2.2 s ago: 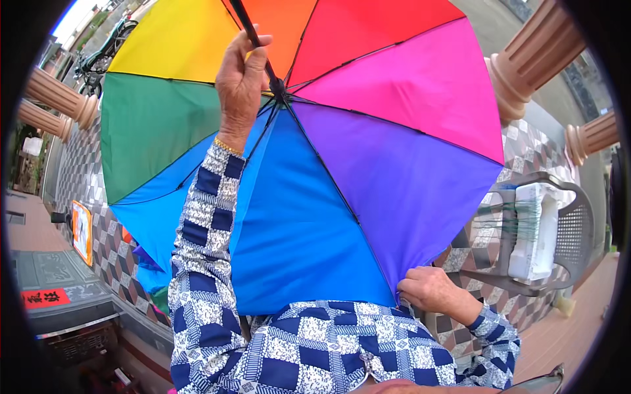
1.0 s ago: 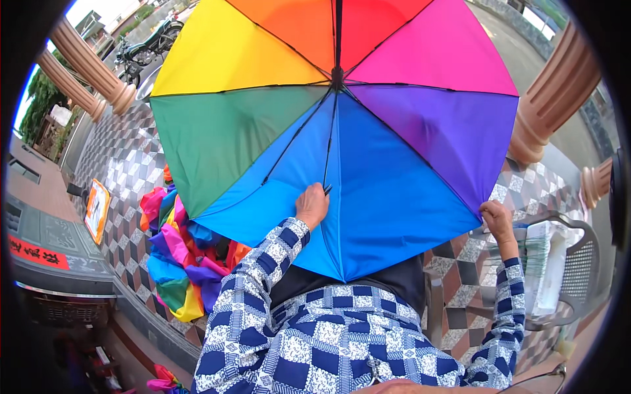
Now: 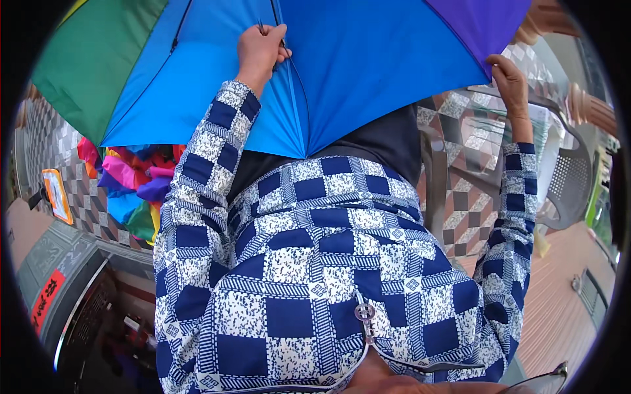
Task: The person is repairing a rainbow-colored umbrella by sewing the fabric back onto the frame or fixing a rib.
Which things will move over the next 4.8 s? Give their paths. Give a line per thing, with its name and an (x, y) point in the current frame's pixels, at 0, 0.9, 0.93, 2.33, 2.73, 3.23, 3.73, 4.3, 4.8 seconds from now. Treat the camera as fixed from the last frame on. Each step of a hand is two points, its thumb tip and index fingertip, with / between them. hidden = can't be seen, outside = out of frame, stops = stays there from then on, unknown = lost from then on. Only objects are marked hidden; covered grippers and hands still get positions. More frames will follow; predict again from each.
rainbow umbrella: (296, 49) (289, 24) (288, 24) (287, 37) (290, 40) (285, 41) (288, 44) (287, 47) (287, 50)
black thread snips: (263, 32) (263, 51) (261, 50) (268, 49) (267, 45) (257, 41) (254, 47) (258, 44) (259, 44)
needle with green thread: hidden (302, 36) (300, 35) (288, 35) (289, 35) (285, 42) stops
left hand: (283, 27)/(279, 38) (277, 35)/(279, 38) (276, 35)/(278, 38) (280, 33)/(280, 35) (281, 32)/(282, 33) (273, 33)/(276, 35) (264, 35)/(265, 35) (272, 32)/(272, 33) (274, 32)/(274, 34)
right hand: (495, 64)/(489, 57) (316, 33)/(306, 28) (313, 34)/(304, 29) (293, 29)/(291, 28) (294, 29)/(291, 27) (290, 42)/(296, 44) stops

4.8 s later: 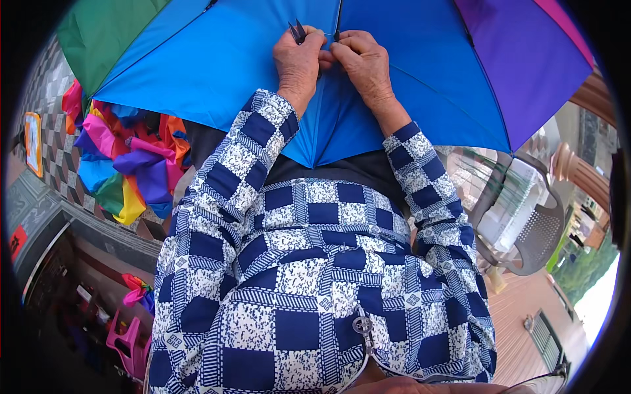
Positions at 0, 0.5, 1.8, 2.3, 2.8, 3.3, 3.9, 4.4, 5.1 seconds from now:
rainbow umbrella: (325, 54) (326, 57) (328, 46) (331, 41) (328, 49) (329, 52) (329, 45) (327, 48) (326, 52)
needle with green thread: (331, 45) (330, 45) (574, 104) (342, 36) (334, 42) (332, 42) (338, 41) (332, 57) (326, 48)
right hand: (336, 48)/(336, 48) (339, 47)/(337, 45) (574, 97)/(568, 82) (354, 45)/(350, 38) (346, 46)/(342, 42) (340, 40)/(338, 37) (345, 40)/(349, 38) (341, 57)/(338, 55) (330, 51)/(329, 56)

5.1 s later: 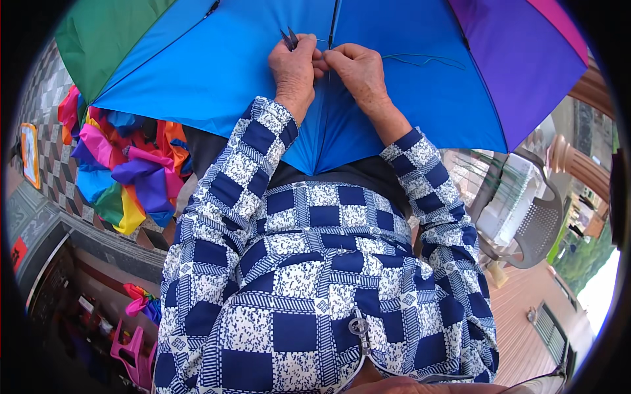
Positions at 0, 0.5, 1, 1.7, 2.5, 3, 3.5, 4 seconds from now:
rainbow umbrella: (325, 57) (326, 59) (326, 61) (327, 63) (327, 64) (330, 61) (322, 54) (327, 37)
black thread snips: (293, 43) (301, 44) (299, 42) (298, 43) (292, 34) (291, 33) (280, 41) hidden
needle with green thread: (324, 53) (325, 53) (344, 39) (334, 46) (357, 49) (538, 77) hidden hidden
left hand: (314, 37)/(313, 41) (325, 38)/(323, 45) (324, 40)/(323, 45) (324, 40)/(322, 43) (319, 39)/(317, 42) (318, 37)/(317, 41) (302, 39)/(301, 43) (306, 42)/(306, 45)
right hand: (329, 56)/(328, 60) (332, 57)/(327, 62) (356, 42)/(356, 37) (343, 49)/(341, 44) (366, 45)/(365, 43) (534, 81)/(531, 76) unknown

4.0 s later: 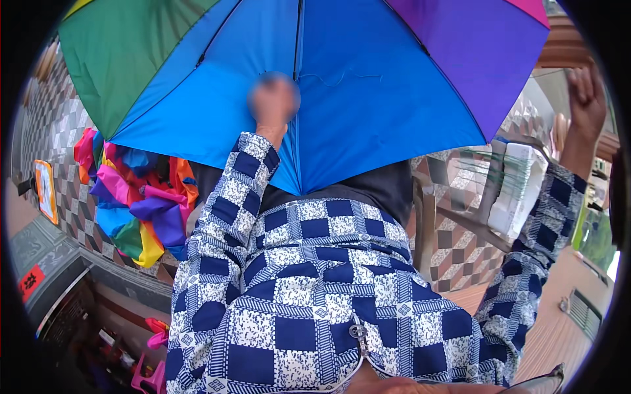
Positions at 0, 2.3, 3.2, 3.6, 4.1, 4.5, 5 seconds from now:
rainbow umbrella: (304, 69) (309, 79) (310, 82) (310, 84) stops
needle with green thread: hidden (520, 63) (314, 82) (314, 81) (311, 85) (309, 82) (308, 80)
left hand: (287, 78)/(288, 80) (298, 81)/(302, 79) unknown

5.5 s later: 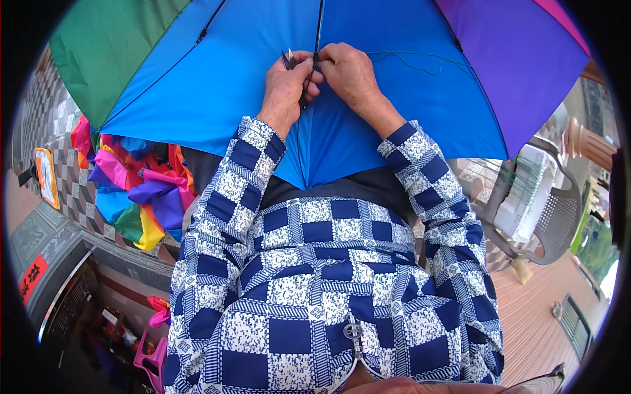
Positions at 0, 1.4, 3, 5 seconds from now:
rainbow umbrella: (317, 67) (319, 71) outside (309, 55)
right hand: (325, 60)/(322, 59) (322, 59)/(325, 56) (315, 67)/(316, 72) (319, 71)/(318, 74)

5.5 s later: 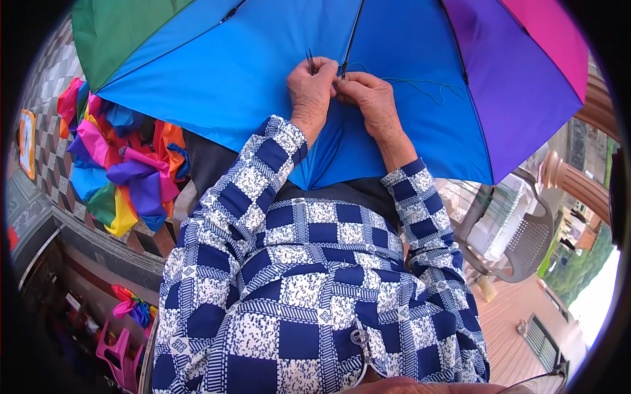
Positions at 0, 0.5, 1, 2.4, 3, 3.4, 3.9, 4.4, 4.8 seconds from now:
rainbow umbrella: (337, 67) (340, 70) (344, 74) (341, 80) (341, 83) stops
needle with green thread: (338, 79) (338, 78) (352, 75) (347, 64) (347, 75) (343, 74) (351, 69) (347, 77) (345, 85)
right hand: (342, 81)/(339, 82) (341, 81)/(336, 81) (360, 78)/(360, 74) (356, 71)/(356, 69) (360, 84)/(357, 82) (355, 78)/(360, 81) (364, 74)/(362, 83) (353, 98)/(353, 94) (346, 106)/(347, 107)

